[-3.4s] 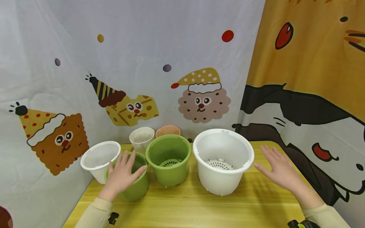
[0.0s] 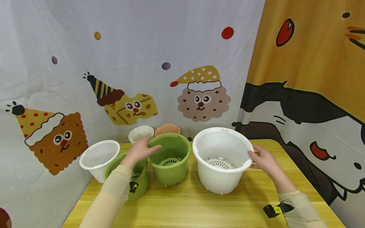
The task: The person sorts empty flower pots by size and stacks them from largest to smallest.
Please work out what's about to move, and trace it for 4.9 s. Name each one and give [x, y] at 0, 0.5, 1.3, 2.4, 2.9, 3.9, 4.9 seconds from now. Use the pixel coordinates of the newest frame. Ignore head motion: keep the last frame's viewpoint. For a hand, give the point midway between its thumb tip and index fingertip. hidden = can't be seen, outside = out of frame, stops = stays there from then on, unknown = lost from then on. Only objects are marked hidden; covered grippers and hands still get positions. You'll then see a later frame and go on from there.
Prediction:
larger green plastic flower pot: [169, 158] [169, 158] [169, 158] [169, 158] [170, 158] [167, 151] [165, 143]
left hand: [156, 140] [154, 138] [154, 141] [151, 146] [151, 146] [147, 138] [141, 134]

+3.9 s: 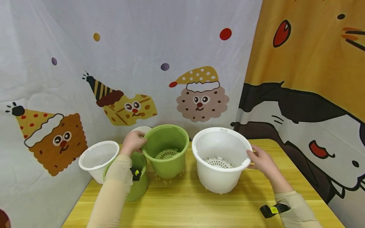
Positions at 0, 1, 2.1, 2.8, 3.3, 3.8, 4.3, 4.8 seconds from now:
larger green plastic flower pot: [167, 151] [164, 143] [159, 123] [166, 114] [177, 110] [188, 111] [197, 113] [207, 120]
left hand: [146, 139] [141, 134] [132, 120] [138, 113] [150, 107] [160, 106] [169, 107] [179, 110]

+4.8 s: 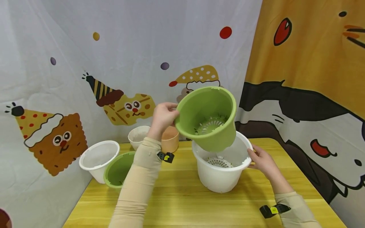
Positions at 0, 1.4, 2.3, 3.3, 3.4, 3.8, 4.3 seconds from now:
larger green plastic flower pot: [208, 119] [219, 136] [221, 145] stops
left hand: [179, 110] [194, 123] [199, 134] [200, 138] stops

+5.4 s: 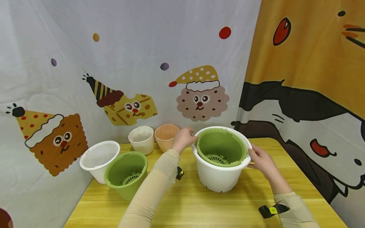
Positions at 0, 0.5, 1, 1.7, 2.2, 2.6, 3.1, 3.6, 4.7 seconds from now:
left hand: [197, 135] [198, 138] [198, 139] [198, 140] [196, 140] [193, 140] [188, 142] [185, 143] [173, 146]

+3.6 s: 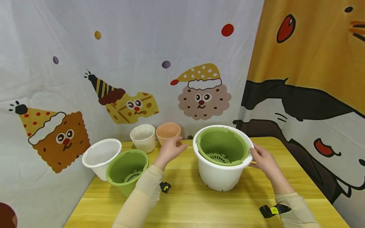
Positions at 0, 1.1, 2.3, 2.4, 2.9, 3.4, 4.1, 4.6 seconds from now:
left hand: [186, 142] [174, 144] [147, 149] [145, 150] [129, 153] [116, 157] [103, 166] [104, 171]

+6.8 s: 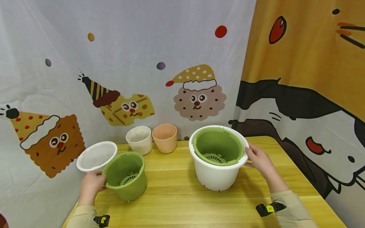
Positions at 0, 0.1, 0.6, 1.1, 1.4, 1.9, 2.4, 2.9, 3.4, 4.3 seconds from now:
smaller green plastic flower pot: [125, 175] [126, 175] [128, 177] [131, 174] [133, 169] [138, 162] [143, 155] [147, 149] [151, 143] [157, 133]
left hand: [104, 177] [105, 176] [107, 176] [108, 174] [111, 170] [115, 163] [119, 156] [124, 149] [128, 142] [134, 132]

